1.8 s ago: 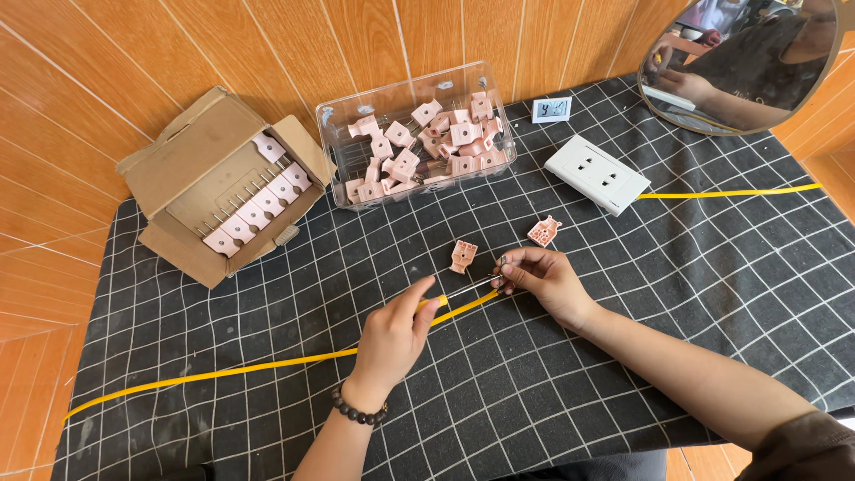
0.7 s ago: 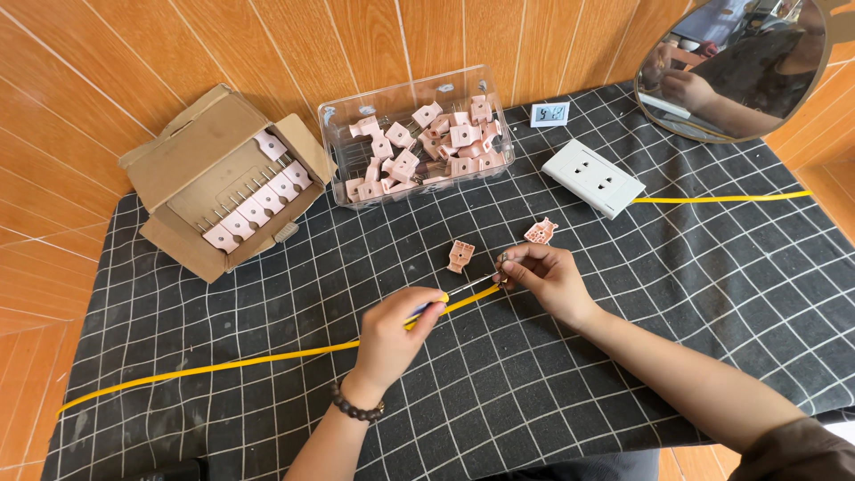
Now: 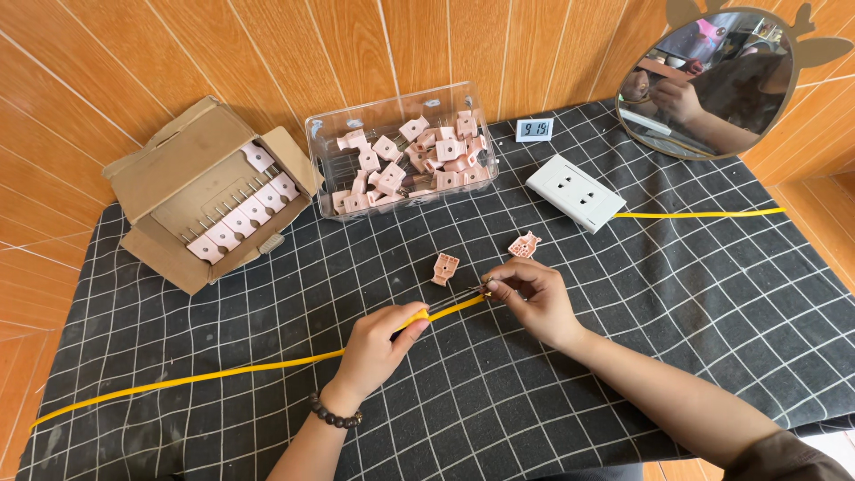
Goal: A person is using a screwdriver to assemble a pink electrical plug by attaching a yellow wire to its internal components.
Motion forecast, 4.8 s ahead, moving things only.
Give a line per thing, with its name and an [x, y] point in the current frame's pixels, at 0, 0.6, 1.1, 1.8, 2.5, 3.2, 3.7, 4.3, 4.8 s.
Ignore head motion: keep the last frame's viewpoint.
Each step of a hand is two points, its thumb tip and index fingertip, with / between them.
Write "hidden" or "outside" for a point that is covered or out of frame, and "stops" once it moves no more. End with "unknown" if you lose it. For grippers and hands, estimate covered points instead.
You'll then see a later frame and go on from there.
yellow-handled screwdriver: [419, 315] [419, 313] [434, 332] [431, 330] [434, 334] [437, 333] [433, 336] stops
yellow wire: [286, 363] [289, 367] [293, 370] [285, 370] [287, 374] [287, 379] stops
metal plug prong: hidden hidden hidden hidden [491, 281] [495, 270] [491, 279] [493, 290] [488, 305]
left hand: [425, 321]/[429, 306] [429, 322]/[425, 310] [436, 332]/[441, 320] [431, 334]/[439, 321] [434, 335]/[442, 324] [435, 336]/[441, 325] [435, 337]/[439, 329] [439, 340]/[440, 333] [441, 344]/[441, 338]
right hand: [488, 284]/[485, 281] [489, 275]/[484, 271] [493, 272]/[483, 269] [523, 256]/[520, 251] [491, 281]/[486, 272] [497, 271]/[494, 266] [488, 283]/[488, 279] [491, 295]/[492, 287] [492, 303]/[490, 309]

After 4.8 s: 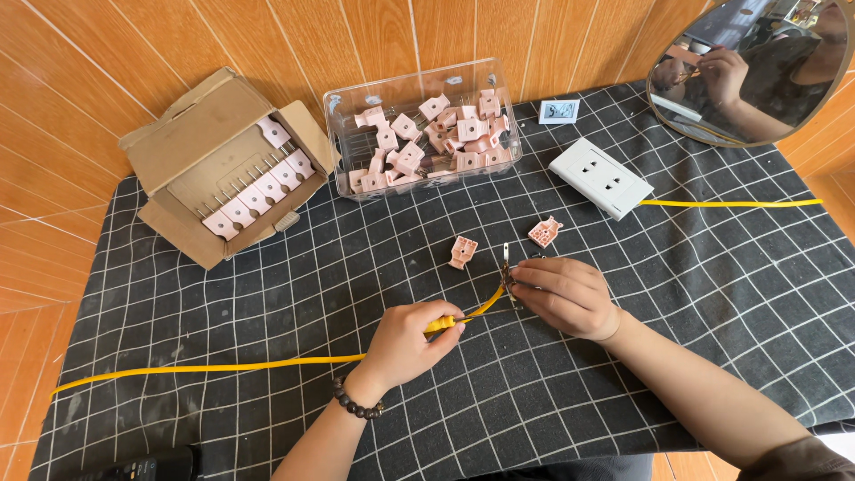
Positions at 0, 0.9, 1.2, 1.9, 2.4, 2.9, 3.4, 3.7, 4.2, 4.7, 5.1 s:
yellow-handled screwdriver: [448, 322] [444, 310] [445, 309] [434, 294] stops
yellow wire: [307, 361] [304, 352] [303, 350] [299, 338] stops
metal plug prong: [513, 287] [512, 267] [511, 262] [505, 264] [498, 270] stops
left hand: [461, 326]/[461, 320] [453, 316]/[455, 304] [454, 314]/[458, 300] [435, 306]/[429, 291] [428, 286]/[424, 290] [427, 287]/[431, 284] [429, 290]/[440, 291] [427, 285]/[429, 268] [428, 288]/[434, 274] [430, 294]/[445, 288] [424, 294]/[437, 281]
right hand: [517, 286]/[515, 291] [511, 263]/[512, 261] [512, 260]/[512, 258] [503, 264]/[502, 261] [497, 272]/[496, 269] [497, 271]/[498, 267] [495, 274]/[496, 269] stops

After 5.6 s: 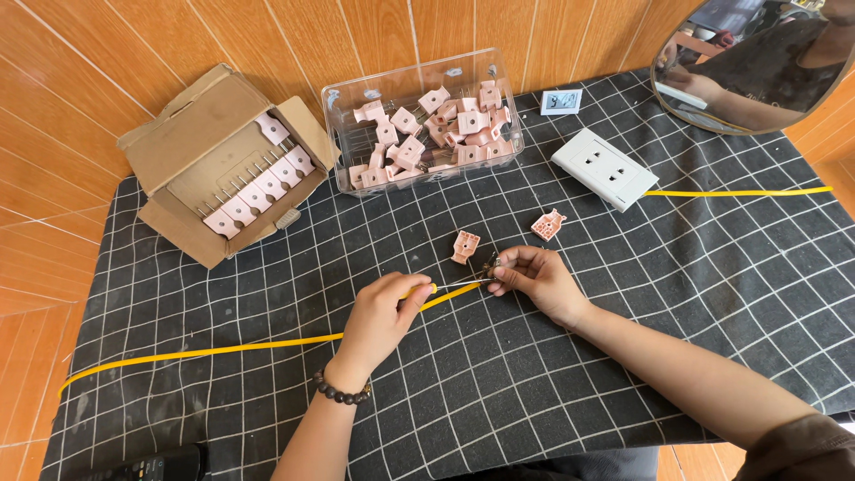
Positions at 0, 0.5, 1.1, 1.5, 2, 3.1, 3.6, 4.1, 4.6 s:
yellow-handled screwdriver: [432, 289] [434, 287] [397, 252] [378, 268] stops
yellow wire: [295, 342] [294, 345] [284, 350] [290, 342] [288, 343] [296, 360] [306, 366] stops
pink plug base half: [546, 224] [546, 224] [546, 224] [546, 224] [542, 231] [508, 259] [499, 262] [514, 275] [514, 280]
metal plug prong: [493, 269] [493, 268] [481, 282] [496, 267] hidden hidden hidden hidden hidden
left hand: [428, 289]/[431, 280] [427, 292]/[437, 285] [409, 273]/[408, 261] [438, 299]/[443, 283] [434, 295]/[438, 279] [438, 299]/[457, 277] [450, 306]/[464, 282] [461, 306]/[461, 298] [455, 303]/[459, 303]
right hand: [494, 271]/[494, 267] [490, 273]/[490, 269] [486, 284]/[485, 283] [508, 263]/[506, 261] [552, 235]/[533, 218] [496, 268]/[486, 245] [491, 276]/[478, 252] [484, 297]/[480, 253] [483, 305]/[483, 295]

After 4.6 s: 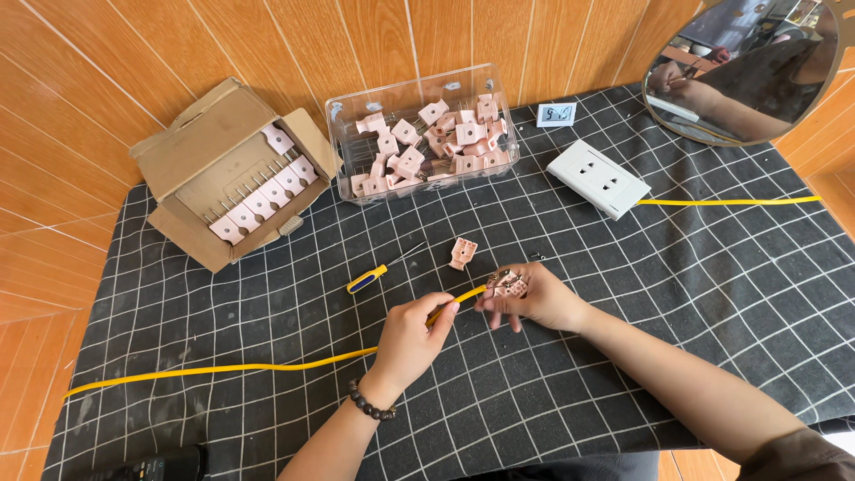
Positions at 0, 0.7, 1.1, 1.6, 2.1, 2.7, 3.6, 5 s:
pink plug base half: [510, 283] [503, 272] [500, 271] [496, 271] [491, 274] [492, 274] [486, 285] [478, 299]
left hand: [453, 305]/[457, 305] [447, 303]/[454, 313] [467, 312]/[470, 314] [462, 312]/[465, 318] [460, 310]/[463, 318] [460, 311]/[463, 319] [477, 312]/[479, 302] [469, 305]/[467, 292]
right hand: [481, 307]/[481, 298] [493, 283]/[484, 278] [492, 280]/[479, 275] [486, 287]/[474, 265] [485, 291]/[475, 266] [486, 281]/[477, 265] [482, 292]/[471, 283] [474, 309]/[462, 300]

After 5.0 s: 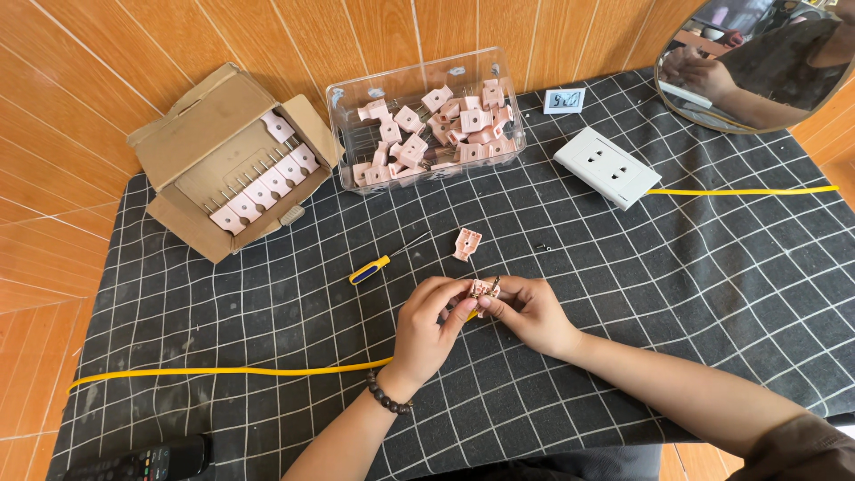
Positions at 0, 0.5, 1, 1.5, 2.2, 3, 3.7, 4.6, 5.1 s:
yellow wire: [307, 373] [307, 376] [308, 379] [311, 382] [310, 388] [310, 386] [306, 369] [313, 353] [309, 355]
pink plug base half: [484, 290] [482, 299] [482, 302] [480, 305] [478, 311] [479, 310] [487, 280] [491, 265] [487, 267]
pink plug cover half: [466, 243] [466, 243] [466, 243] [466, 243] [466, 243] [466, 243] [466, 243] [469, 238] [437, 264]
left hand: [474, 297]/[473, 283] [471, 304]/[468, 296] [472, 306]/[478, 277] [468, 303]/[474, 298] [473, 306]/[475, 300] [469, 297]/[474, 294] [475, 301]/[483, 293] [476, 258]/[465, 238] [443, 290]/[446, 249]
right hand: [479, 300]/[467, 291] [478, 311]/[468, 306] [477, 315]/[468, 311] [469, 319]/[463, 316] [467, 326]/[472, 331] [470, 321]/[468, 321] [479, 286]/[480, 293] [487, 256]/[476, 261] [483, 261]/[470, 263]

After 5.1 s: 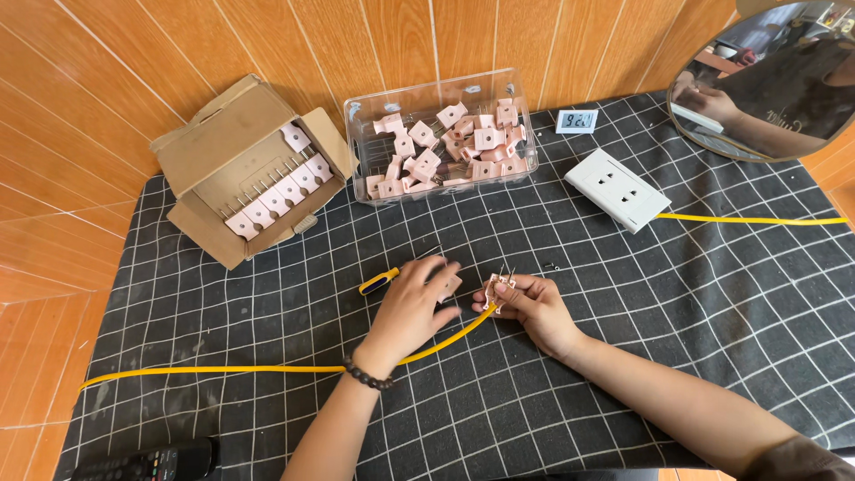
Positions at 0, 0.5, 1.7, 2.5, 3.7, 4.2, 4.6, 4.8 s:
yellow wire: [319, 369] [317, 375] [313, 380] [308, 408] stops
pink plug base half: [498, 289] [494, 293] [493, 299] [473, 323] [476, 322] [476, 318] stops
pink plug cover half: [450, 285] [465, 294] [494, 298] [472, 323] [476, 324] [476, 319] stops
left hand: [454, 309]/[458, 268] [472, 314]/[468, 281] [491, 321]/[498, 299] [474, 302]/[465, 335] [482, 299]/[471, 331] [477, 294]/[472, 326] [470, 291]/[466, 326] [470, 292]/[466, 329]
right hand: [495, 282]/[482, 283] [488, 288]/[478, 286] [480, 307]/[475, 294] [497, 312]/[490, 287] [484, 323]/[489, 319] [489, 308]/[494, 292] [564, 278]/[562, 269] [562, 278]/[560, 271]

